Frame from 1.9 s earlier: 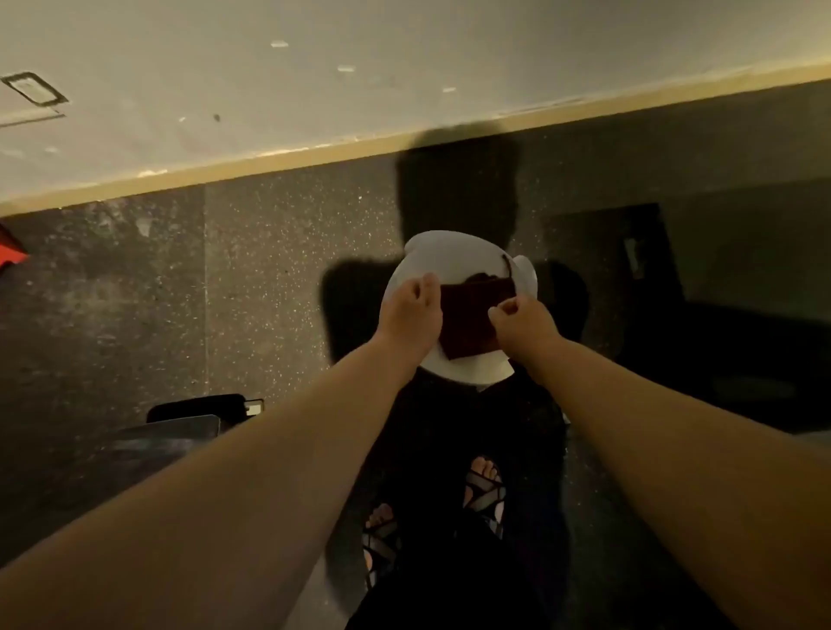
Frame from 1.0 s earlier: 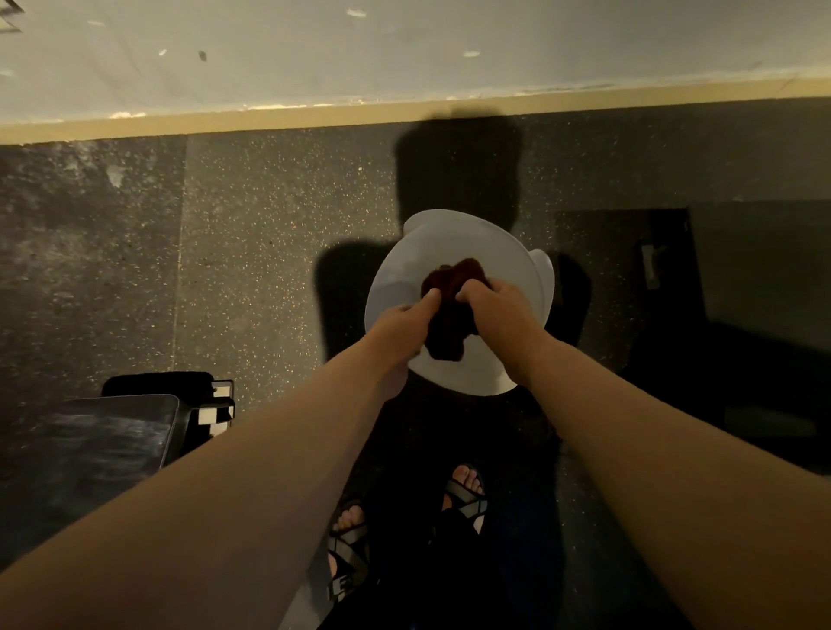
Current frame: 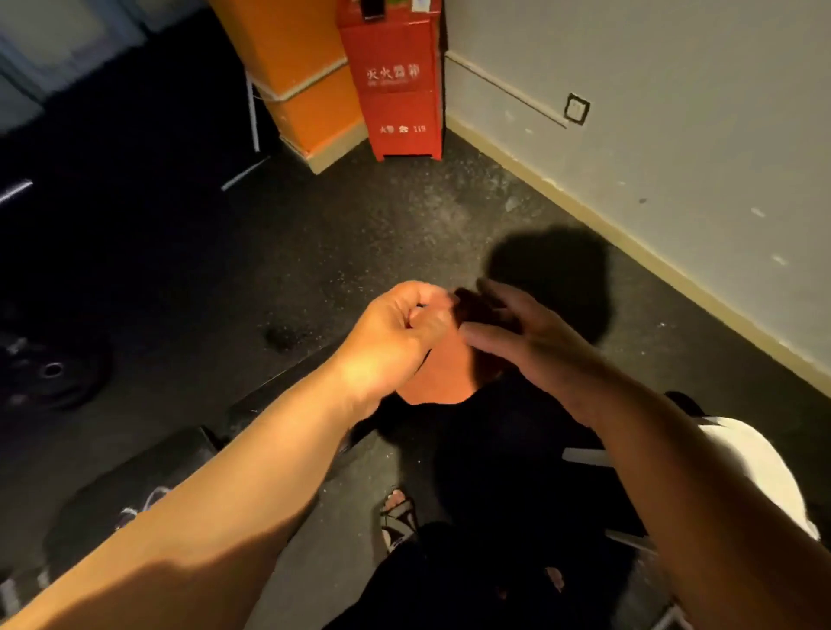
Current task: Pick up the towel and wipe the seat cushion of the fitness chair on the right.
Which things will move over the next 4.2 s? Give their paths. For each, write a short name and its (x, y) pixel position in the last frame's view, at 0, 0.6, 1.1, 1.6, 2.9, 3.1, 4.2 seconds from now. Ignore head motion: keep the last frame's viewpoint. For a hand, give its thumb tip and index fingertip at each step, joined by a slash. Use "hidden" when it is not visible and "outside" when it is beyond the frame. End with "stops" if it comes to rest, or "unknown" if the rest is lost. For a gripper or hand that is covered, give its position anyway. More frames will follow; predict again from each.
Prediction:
reddish-orange towel: (448, 357) (265, 486) (242, 497) (240, 502) (282, 463) (274, 472) (317, 427)
left hand: (442, 315)/(453, 310) (241, 468)/(251, 466) (193, 490)/(207, 493) (219, 503)/(204, 497) (263, 506)/(264, 480) (264, 526)/(262, 498) (273, 469)/(267, 452)
right hand: (459, 327)/(465, 278) (271, 447)/(273, 443) (252, 458)/(238, 427) (262, 476)/(250, 482) (284, 467)/(281, 442) (270, 486)/(266, 454) (306, 441)/(296, 422)

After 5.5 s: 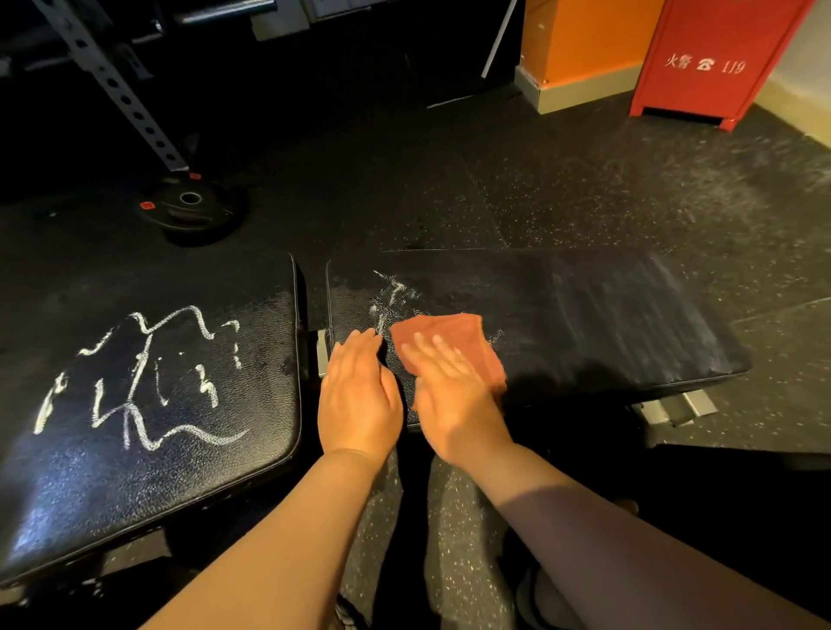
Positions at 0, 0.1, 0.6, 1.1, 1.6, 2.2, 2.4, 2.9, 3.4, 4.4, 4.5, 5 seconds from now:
reddish-orange towel: (451, 348) (449, 339) (447, 341) (433, 346) (409, 351) (418, 341) (413, 353) (396, 346) (398, 343) (467, 328) (466, 327) (428, 334)
left hand: (374, 367)/(375, 341) (375, 369)/(375, 343) (374, 369)/(375, 343) (372, 366)/(374, 332) (352, 374)/(365, 344) (341, 388)/(353, 362) (336, 385)/(348, 361) (343, 378)/(362, 359) (356, 370)/(385, 360) (381, 360)/(379, 333) (384, 365)/(381, 336) (384, 366)/(381, 342)
right hand: (426, 380)/(411, 350) (439, 381)/(421, 346) (438, 384)/(422, 354) (412, 382)/(395, 344) (400, 389)/(390, 342) (431, 383)/(424, 345) (384, 389)/(384, 371) (385, 382)/(358, 361) (396, 392)/(364, 364) (458, 383)/(458, 334) (448, 376)/(449, 332) (433, 377)/(421, 333)

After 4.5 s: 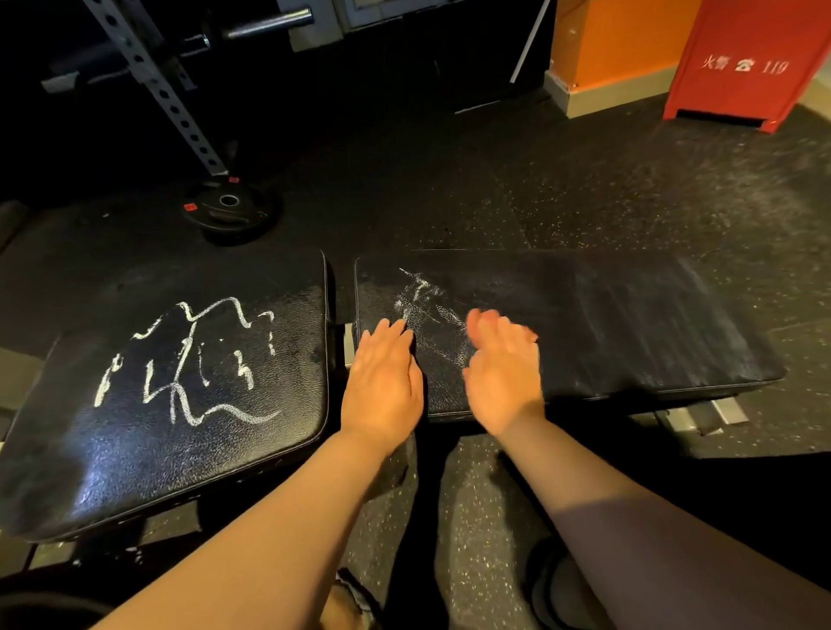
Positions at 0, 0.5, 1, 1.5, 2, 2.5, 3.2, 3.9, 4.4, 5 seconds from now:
reddish-orange towel: (487, 323) (450, 329) (438, 326) (431, 331) (439, 332) (486, 309) (396, 335) (501, 334) (493, 347) (466, 356)
left hand: (406, 356)/(405, 329) (406, 356)/(404, 335) (405, 359)/(404, 339) (406, 358)/(406, 339) (407, 355)/(406, 336) (394, 357)/(400, 320) (390, 363)/(386, 323) (387, 362)/(380, 327) (396, 365)/(391, 331) (400, 365)/(392, 329)
right hand: (468, 371)/(470, 327) (453, 370)/(443, 328) (450, 370)/(426, 330) (454, 366)/(432, 326) (460, 371)/(432, 326) (482, 351)/(475, 307) (404, 367)/(394, 325) (487, 343)/(517, 343) (481, 351)/(511, 347) (477, 379)/(465, 352)

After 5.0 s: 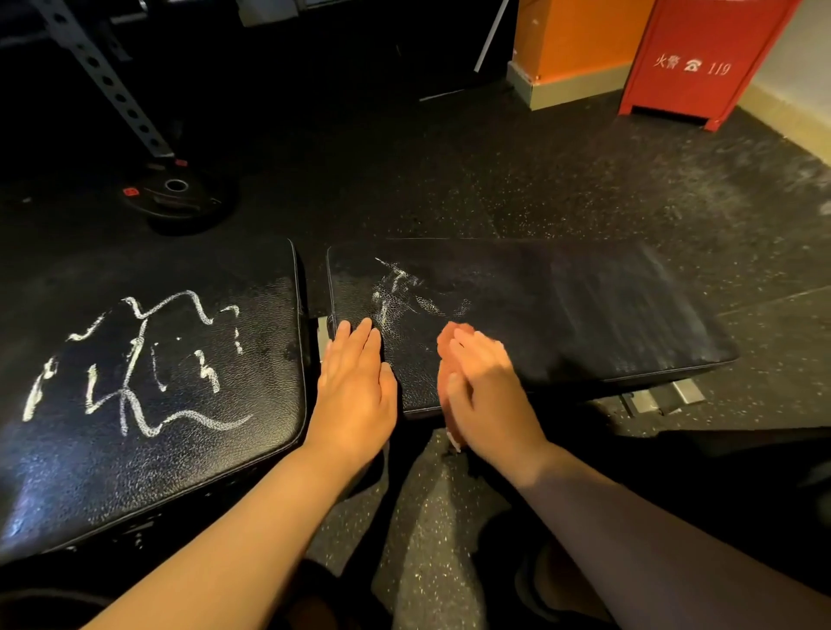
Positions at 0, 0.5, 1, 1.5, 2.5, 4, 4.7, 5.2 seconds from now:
reddish-orange towel: (451, 348) (436, 356) (486, 344) (520, 342) (468, 319) (400, 290) (403, 307) (417, 314)
left hand: (383, 359)/(372, 322) (382, 362)/(373, 322) (386, 362)/(375, 321) (388, 364)/(377, 323) (364, 371)/(361, 324) (357, 363)/(349, 323) (351, 366)/(346, 323) (350, 388)/(344, 327)
right hand: (463, 371)/(449, 344) (451, 376)/(429, 350) (499, 357)/(480, 333) (526, 354)/(513, 337) (467, 342)/(466, 320) (412, 318)/(392, 300) (419, 339)/(392, 338) (428, 344)/(410, 327)

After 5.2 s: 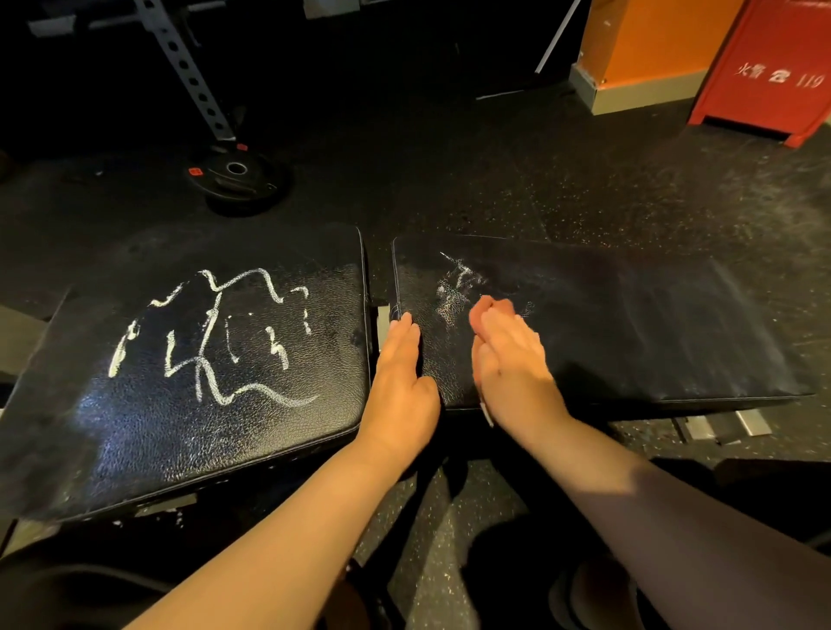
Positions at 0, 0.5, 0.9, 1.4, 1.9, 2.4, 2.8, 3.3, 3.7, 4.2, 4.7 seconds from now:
reddish-orange towel: (486, 312) (443, 326) (498, 327) (509, 330) (489, 314) (535, 299) (551, 298) (546, 302) (557, 291) (488, 280) (450, 301)
left hand: (413, 380)/(411, 318) (418, 377)/(417, 319) (428, 376)/(418, 325) (445, 375)/(442, 330) (438, 350)/(441, 311) (445, 349)/(443, 310) (446, 348)/(442, 309) (444, 351)/(441, 311) (445, 346)/(433, 304) (440, 340)/(415, 298) (443, 344)/(417, 302)
right hand: (495, 343)/(475, 325) (442, 375)/(425, 333) (496, 364)/(484, 333) (513, 370)/(494, 340) (497, 344)/(474, 322) (545, 324)/(526, 317) (555, 327)/(541, 316) (540, 333)/(539, 303) (551, 311)/(553, 299) (493, 309)/(479, 303) (464, 326)/(442, 305)

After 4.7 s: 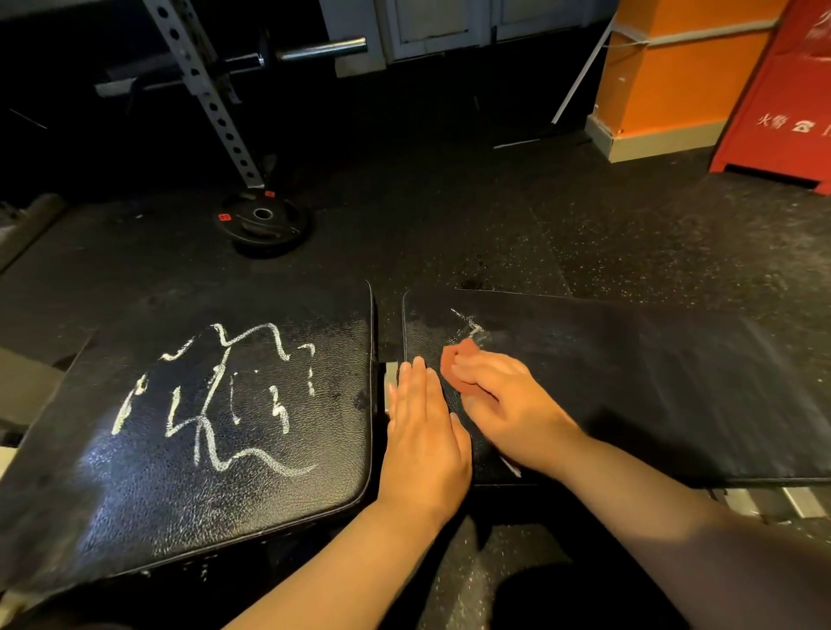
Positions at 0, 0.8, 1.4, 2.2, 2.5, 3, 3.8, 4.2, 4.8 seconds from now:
reddish-orange towel: (458, 362) (465, 370) (504, 353) (507, 350) (506, 350) (535, 373) (496, 394) (478, 410) (463, 363)
left hand: (449, 413)/(424, 364) (448, 413)/(425, 361) (445, 407)/(425, 362) (447, 411)/(428, 365) (447, 410)/(428, 367) (451, 420)/(445, 383) (517, 429)/(482, 373) (449, 415)/(433, 406) (444, 384)/(444, 359)
right hand: (473, 390)/(450, 366) (481, 404)/(451, 380) (503, 384)/(484, 356) (504, 380)/(492, 354) (509, 381)/(491, 361) (531, 403)/(521, 375) (523, 411)/(513, 369) (523, 401)/(517, 367) (526, 403)/(512, 372)

